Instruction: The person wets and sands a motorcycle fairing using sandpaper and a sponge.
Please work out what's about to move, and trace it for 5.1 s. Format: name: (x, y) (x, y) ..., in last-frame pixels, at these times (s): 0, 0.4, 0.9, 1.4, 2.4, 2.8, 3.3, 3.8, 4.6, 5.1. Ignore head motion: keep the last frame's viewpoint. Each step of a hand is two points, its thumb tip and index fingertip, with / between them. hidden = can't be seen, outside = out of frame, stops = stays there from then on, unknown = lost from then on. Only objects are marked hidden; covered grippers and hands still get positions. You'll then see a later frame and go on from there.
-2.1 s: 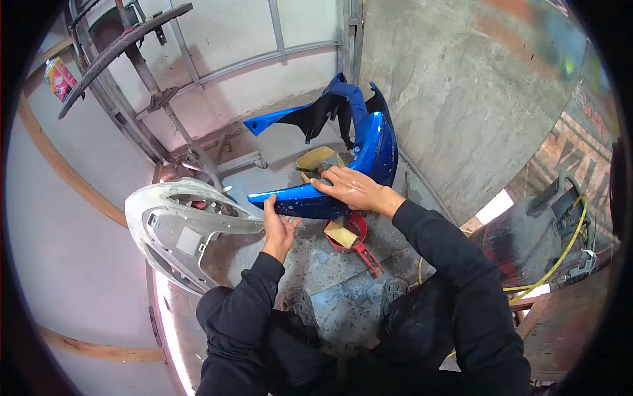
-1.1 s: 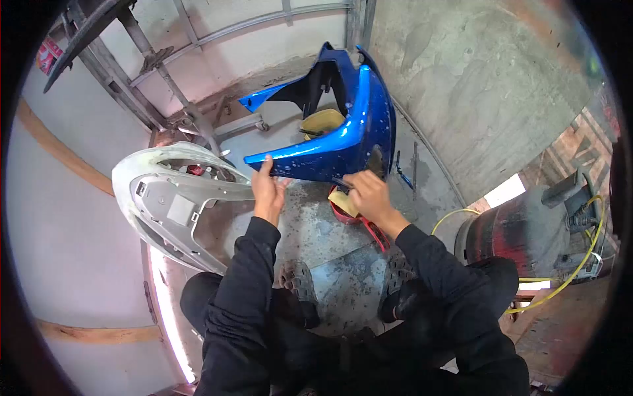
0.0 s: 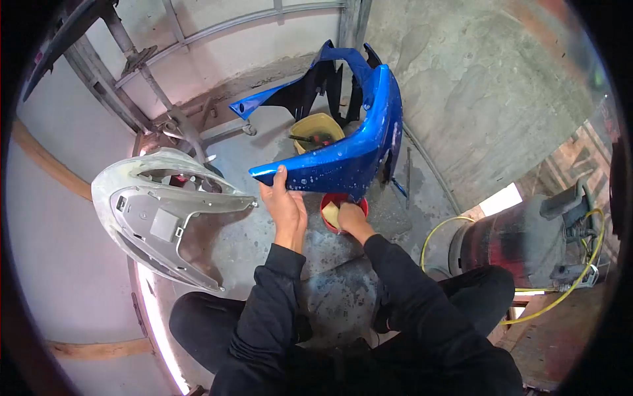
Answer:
blue motorcycle fairing: (374, 142) (385, 147) (400, 154) stops
grey sandpaper pad: (333, 199) (333, 199) (385, 178) (376, 177) (359, 174) (358, 175) (346, 169) (350, 158) (348, 156) (351, 175)
left hand: (282, 168)/(275, 166) (289, 172)/(286, 172) (304, 190)/(309, 190) (316, 201)/(322, 194) (322, 201)/(327, 195) (323, 202)/(326, 196) (322, 204)/(325, 195) (323, 203)/(329, 189) (319, 205)/(326, 187) (322, 198)/(327, 191)
right hand: (338, 211)/(341, 209) (345, 205)/(337, 196) (355, 201)/(355, 175) (345, 206)/(341, 177) (330, 198)/(323, 169) (326, 206)/(318, 176) (321, 203)/(306, 175) (323, 198)/(304, 173) (321, 191)/(298, 168) (323, 206)/(315, 174)

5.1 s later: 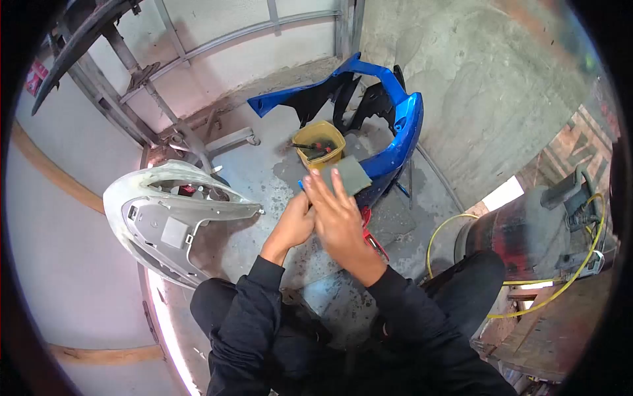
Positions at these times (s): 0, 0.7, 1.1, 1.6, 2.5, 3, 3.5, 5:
grey sandpaper pad: (348, 177) (363, 181) (362, 171) (360, 180) (342, 174) (371, 175) (351, 179) (350, 167)
left hand: (323, 200)/(327, 193) (321, 203)/(321, 202) (324, 207)/(326, 202) (320, 203)/(324, 201) (317, 206)/(317, 208) (322, 205)/(324, 204) stops
right hand: (323, 207)/(314, 177) (337, 205)/(328, 179) (332, 198)/(326, 167) (332, 207)/(326, 178) (314, 207)/(308, 176) (340, 197)/(338, 167) (320, 210)/(314, 180) (319, 196)/(313, 164)

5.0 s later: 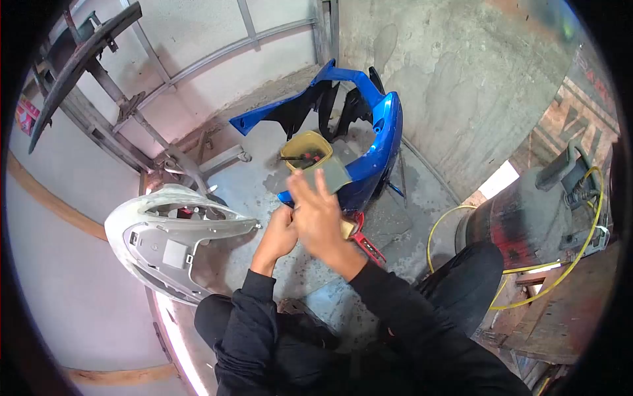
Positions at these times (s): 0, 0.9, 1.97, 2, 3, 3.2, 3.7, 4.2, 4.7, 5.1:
blue motorcycle fairing: (378, 158) (381, 152) (379, 155) (378, 155) (380, 155) (381, 152) (379, 152) (378, 151) (377, 153) (380, 146)
grey sandpaper pad: (328, 176) (360, 173) (349, 178) (351, 185) (354, 186) (356, 171) (364, 182) (353, 170) (375, 180) (374, 170)
right hand: (302, 207)/(292, 177) (333, 196)/(328, 168) (332, 205)/(327, 180) (330, 211)/(325, 186) (332, 209)/(326, 185) (329, 191)/(327, 168) (342, 202)/(337, 178) (331, 196)/(325, 171) (353, 199)/(351, 176) (351, 190)/(347, 166)

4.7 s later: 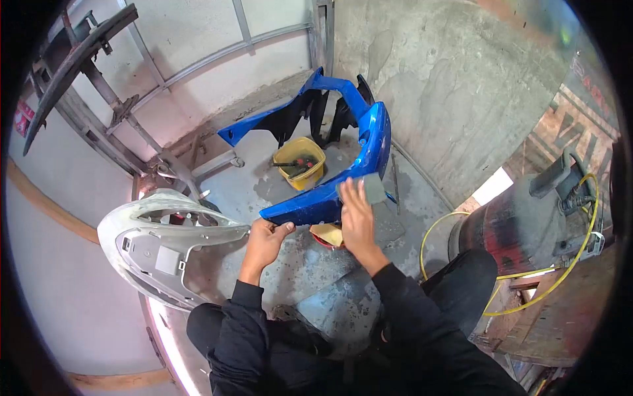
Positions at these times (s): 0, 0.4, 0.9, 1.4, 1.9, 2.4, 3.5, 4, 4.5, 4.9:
grey sandpaper pad: (368, 189) (367, 179) (357, 190) (365, 177) (359, 192) (338, 183) (342, 200) (315, 195) (338, 203) (336, 192)
right hand: (345, 208)/(343, 185) (344, 198)/(339, 175) (339, 211)/(334, 187) (340, 196)/(337, 171) (335, 212)/(330, 188) (312, 209)/(308, 182) (316, 227)/(311, 198) (292, 226)/(284, 196) (304, 228)/(298, 198) (306, 220)/(300, 191)

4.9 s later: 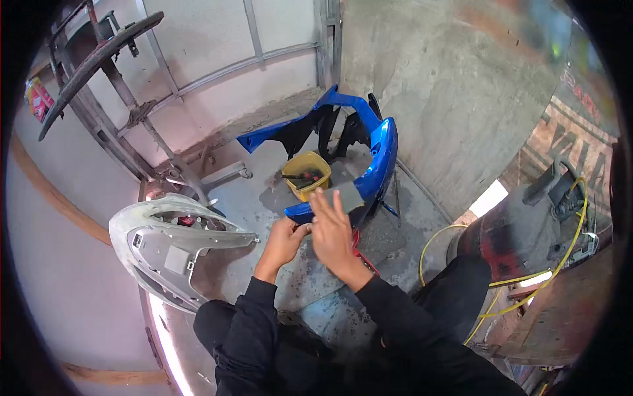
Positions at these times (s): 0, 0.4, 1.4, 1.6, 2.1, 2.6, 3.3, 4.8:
grey sandpaper pad: (343, 198) (327, 201) (354, 191) (368, 197) (356, 189) (366, 204) (376, 200) (351, 193)
right hand: (315, 223)/(311, 196) (300, 231)/(294, 204) (330, 213)/(328, 189) (344, 213)/(343, 192) (333, 213)/(330, 190) (342, 222)/(342, 200) (350, 208)/(353, 188) (330, 213)/(325, 192)

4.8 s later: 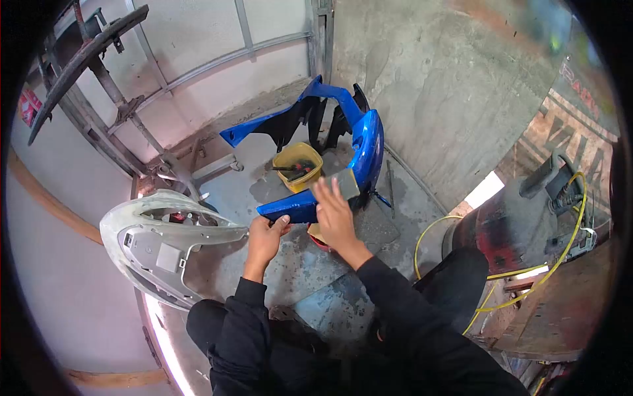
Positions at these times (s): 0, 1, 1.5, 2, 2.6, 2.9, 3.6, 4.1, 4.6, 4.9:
grey sandpaper pad: (342, 185) (352, 185) (352, 196) (345, 188) (336, 200) (333, 200) (338, 199) (322, 193) (351, 196) (345, 199)
right hand: (321, 206)/(316, 185) (326, 201)/(328, 179) (324, 213)/(324, 191) (316, 208)/(315, 185) (311, 220)/(306, 197) (307, 223)/(301, 197) (312, 221)/(306, 198) (299, 221)/(292, 198) (327, 212)/(325, 191) (321, 220)/(317, 197)

